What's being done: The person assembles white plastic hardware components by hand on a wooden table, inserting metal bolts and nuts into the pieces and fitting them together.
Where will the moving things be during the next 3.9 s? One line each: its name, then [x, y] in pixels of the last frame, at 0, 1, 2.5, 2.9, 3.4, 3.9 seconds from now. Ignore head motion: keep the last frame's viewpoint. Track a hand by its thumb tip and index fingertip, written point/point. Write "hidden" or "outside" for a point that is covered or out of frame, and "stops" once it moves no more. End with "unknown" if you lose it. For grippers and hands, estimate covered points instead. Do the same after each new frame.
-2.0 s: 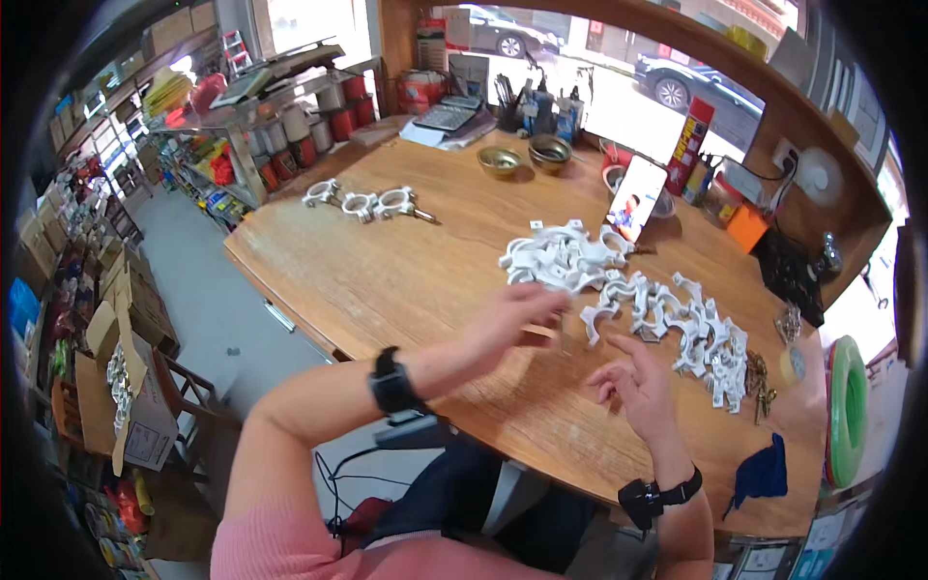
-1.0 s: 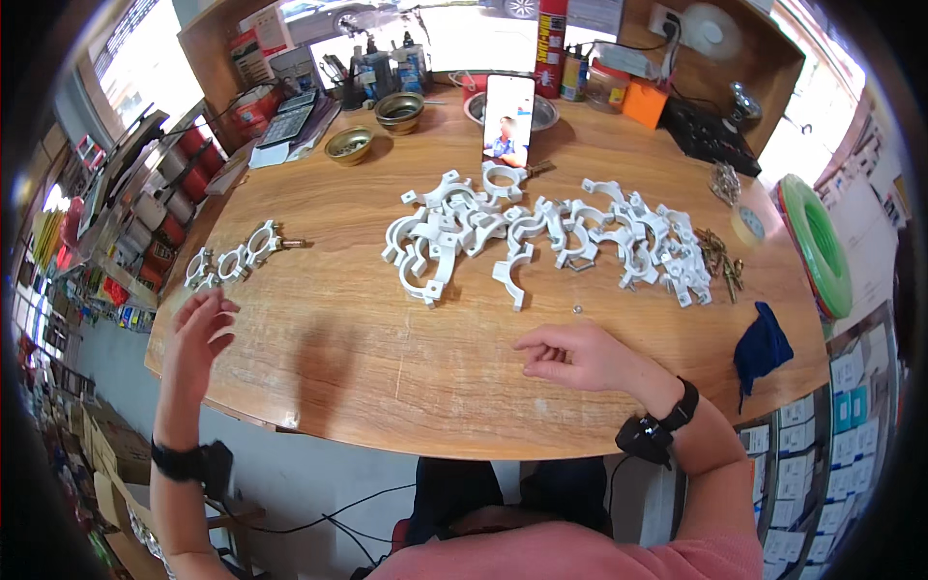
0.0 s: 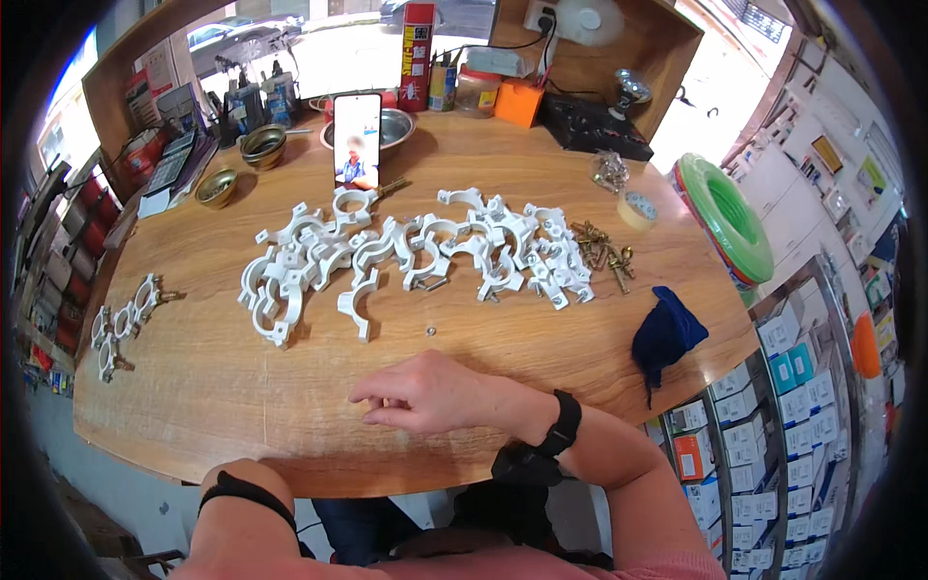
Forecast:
right hand: [375, 420]/[362, 399] [377, 422]/[365, 406] [567, 277]/[568, 274] [485, 285]/[485, 275] [519, 269]/[511, 260] [498, 274]/[493, 256]

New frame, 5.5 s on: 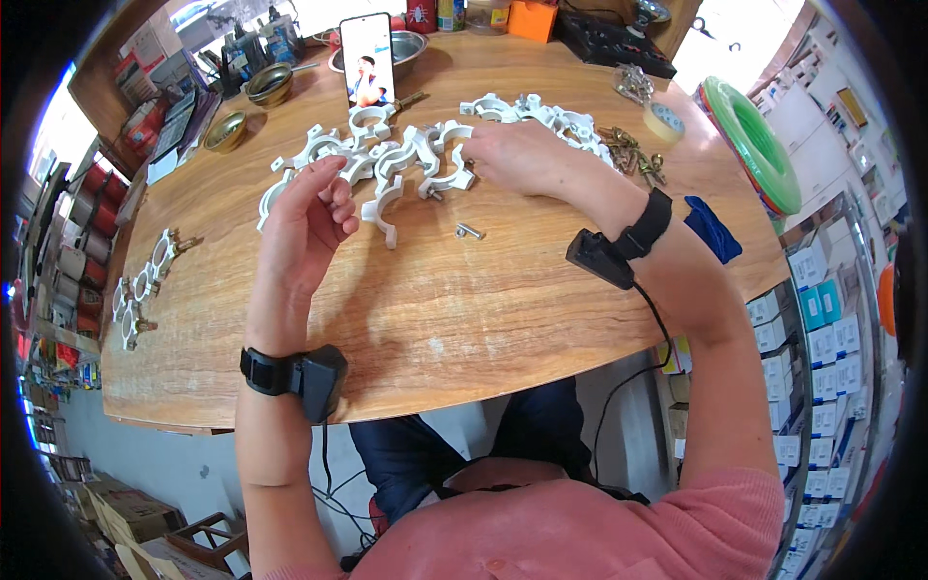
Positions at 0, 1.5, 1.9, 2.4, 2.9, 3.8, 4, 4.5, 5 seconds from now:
white clamp half with threaded socket: [451, 175] [366, 212] [384, 196] [408, 198] [412, 184] [413, 189] stops
silver bolt: [471, 231] hidden hidden hidden [427, 167] stops
small silver nut: [460, 233] hidden hidden [415, 184] hidden hidden hidden hidden hidden
left hand: [331, 164]/[343, 165] [362, 165]/[381, 172] [398, 188]/[403, 168] [433, 224]/[412, 160] [419, 213]/[400, 149] [422, 205]/[404, 157] [423, 205]/[403, 159] [423, 204]/[404, 161] [430, 207]/[411, 163]
right hand: [483, 168]/[473, 161] [491, 223]/[478, 215] [409, 195]/[423, 201] [423, 196]/[430, 194] [431, 179]/[430, 182] [449, 153]/[440, 155] [452, 148]/[438, 151] [449, 149]/[435, 152] [437, 160]/[431, 168]

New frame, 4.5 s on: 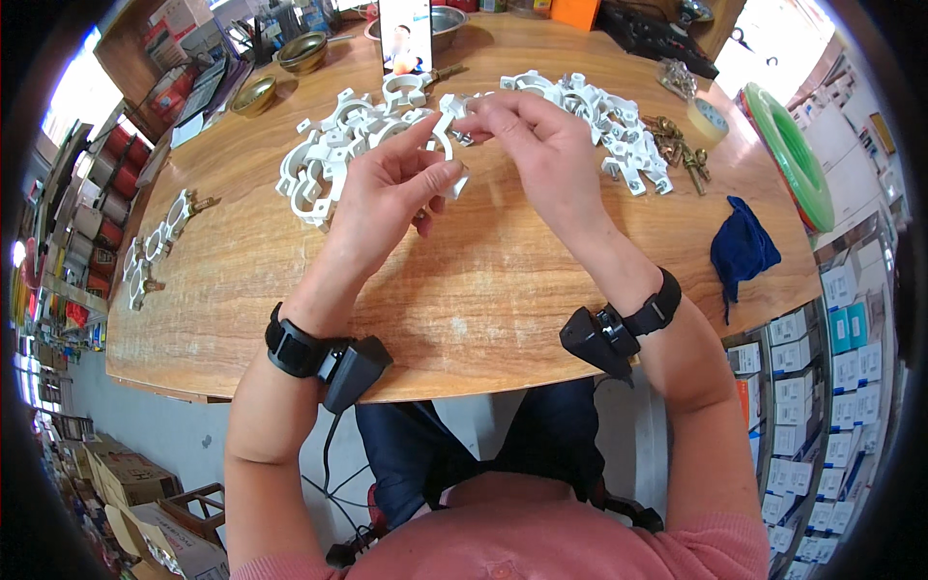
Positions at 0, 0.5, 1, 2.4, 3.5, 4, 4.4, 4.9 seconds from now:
white clamp half with threaded socket: [448, 151] [454, 151] [452, 152] [452, 154] [446, 159] [446, 159] [445, 161] [393, 176]
silver bolt: [460, 135] [463, 134] hidden hidden [461, 148] [460, 146] [455, 147] [434, 185]
left hand: [459, 165]/[440, 123] [466, 169]/[448, 125] [461, 169]/[443, 125] [460, 172]/[442, 128] [456, 177]/[438, 134] [456, 177]/[442, 133] [454, 174]/[435, 132] [413, 127]/[421, 150]
right hand: [491, 106]/[475, 111] [477, 121]/[469, 131] [471, 130]/[462, 140] [477, 124]/[464, 142] [478, 141]/[460, 158] [467, 148]/[451, 163] [467, 153]/[462, 149] [482, 201]/[477, 198]

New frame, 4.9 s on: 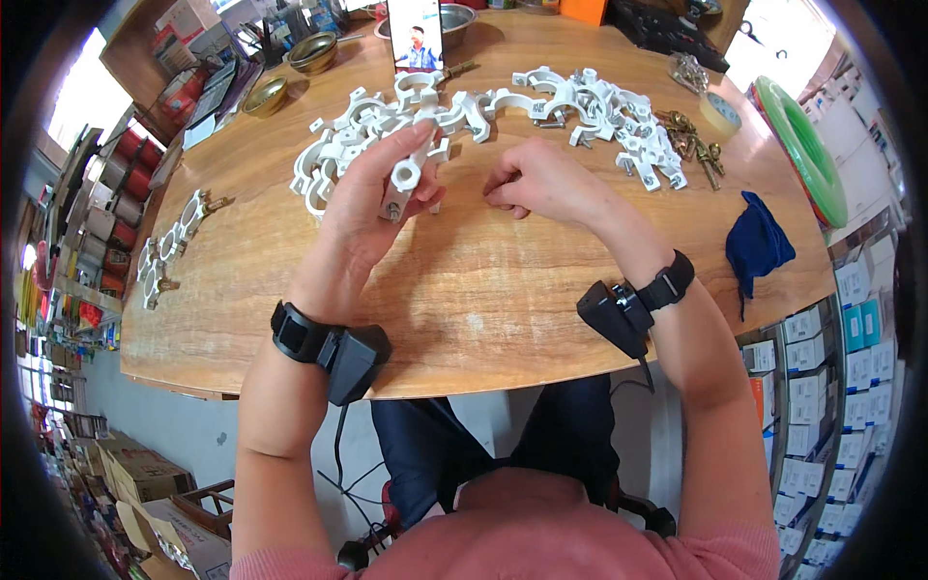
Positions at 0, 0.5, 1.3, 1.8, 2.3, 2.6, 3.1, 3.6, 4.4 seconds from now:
white clamp half with threaded socket: [406, 174] [421, 178] [428, 191] [422, 177] [437, 142] [480, 149] [464, 148] stops
silver bolt: [447, 183] [424, 227] [432, 236] [457, 211] hidden hidden hidden hidden hidden
silver bolt: hidden hidden hidden [511, 186] [527, 212] [527, 212] [526, 230] [483, 131] [478, 126]
left hand: [425, 125]/[434, 148] [423, 128]/[458, 139] [442, 135]/[466, 137] [416, 120]/[431, 121] [359, 96]/[390, 79] [462, 148]/[447, 88] [466, 154]/[451, 107] [472, 162]/[457, 118] [473, 163]/[456, 121]
right hand: [496, 198]/[491, 195] [476, 144]/[471, 142] [481, 128]/[467, 154] [509, 160]/[529, 165] [490, 119]/[484, 128] [506, 119]/[495, 122] [537, 233]/[542, 204] [490, 121]/[480, 142] [509, 105]/[495, 106]

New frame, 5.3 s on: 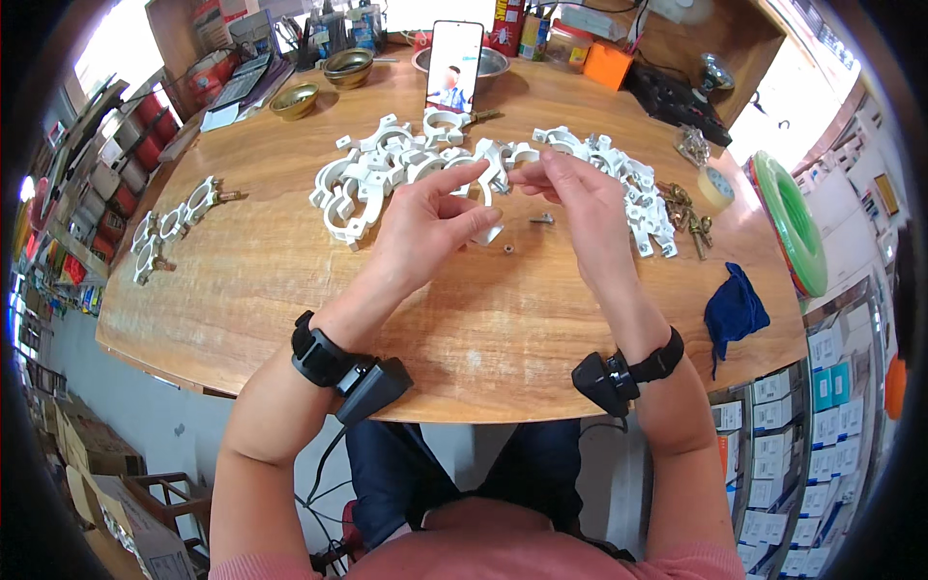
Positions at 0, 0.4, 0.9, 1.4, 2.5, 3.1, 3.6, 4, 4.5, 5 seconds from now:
white clamp half with threaded socket: [486, 196] [481, 198] [482, 198] [490, 202] [448, 220] [454, 220] [400, 191] [382, 168] [332, 150] [318, 151]
silver bolt: hidden hidden hidden [500, 193] hidden [507, 192] [533, 200] hidden hidden hidden
left hand: [495, 217]/[483, 170] [490, 212]/[476, 171] [488, 211]/[478, 170] [493, 218]/[485, 177] [471, 179]/[482, 193] [469, 191]/[493, 178] [406, 123]/[427, 129] [361, 107]/[396, 117] [297, 103]/[338, 97] [272, 103]/[315, 92]
right hand: [549, 153]/[524, 168] [521, 172]/[503, 192] [542, 157]/[517, 172] [505, 198]/[509, 190] [517, 207]/[516, 206] [516, 177]/[496, 179] [537, 192]/[539, 190] [516, 204]/[516, 201] [434, 201]/[438, 197] [385, 216]/[373, 206]

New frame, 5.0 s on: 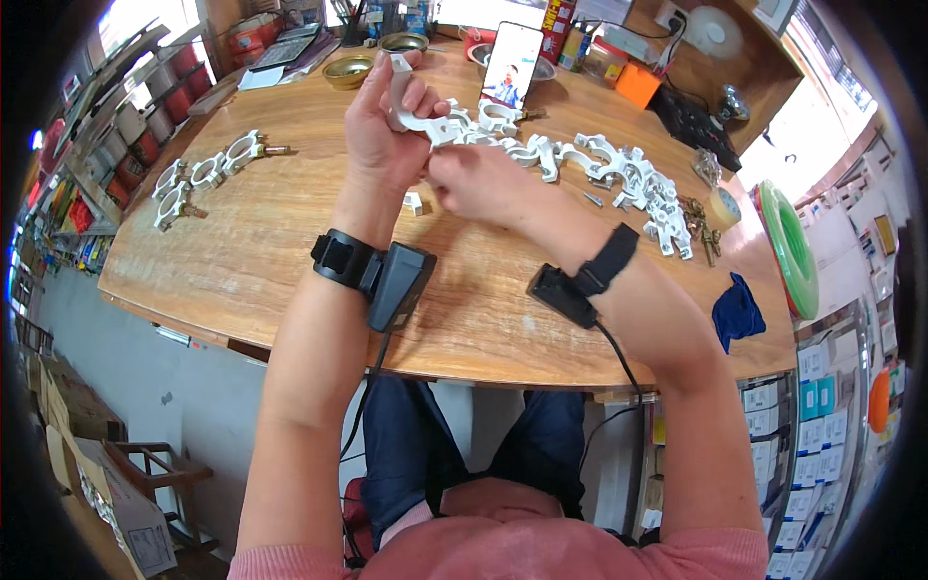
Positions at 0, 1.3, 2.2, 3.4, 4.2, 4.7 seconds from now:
white clamp half with threaded socket: [410, 113] [518, 165] [479, 160] [537, 198] [535, 173] [563, 185]
plain white clamp half: hidden [552, 138] [509, 132] [555, 197] [552, 167] [578, 169]
silver bolt: [593, 199] [593, 199] [593, 199] [569, 181] [574, 169] hidden
left hand: [375, 58]/[417, 58] [523, 127]/[533, 102] [467, 90]/[493, 87] [546, 176]/[555, 151] [566, 187]/[568, 151] [581, 192]/[586, 150]
right hand: [450, 188]/[438, 178] [562, 174]/[557, 150] [588, 202]/[584, 196] [606, 193]/[613, 183] [604, 181]/[603, 170] [599, 178]/[602, 160]

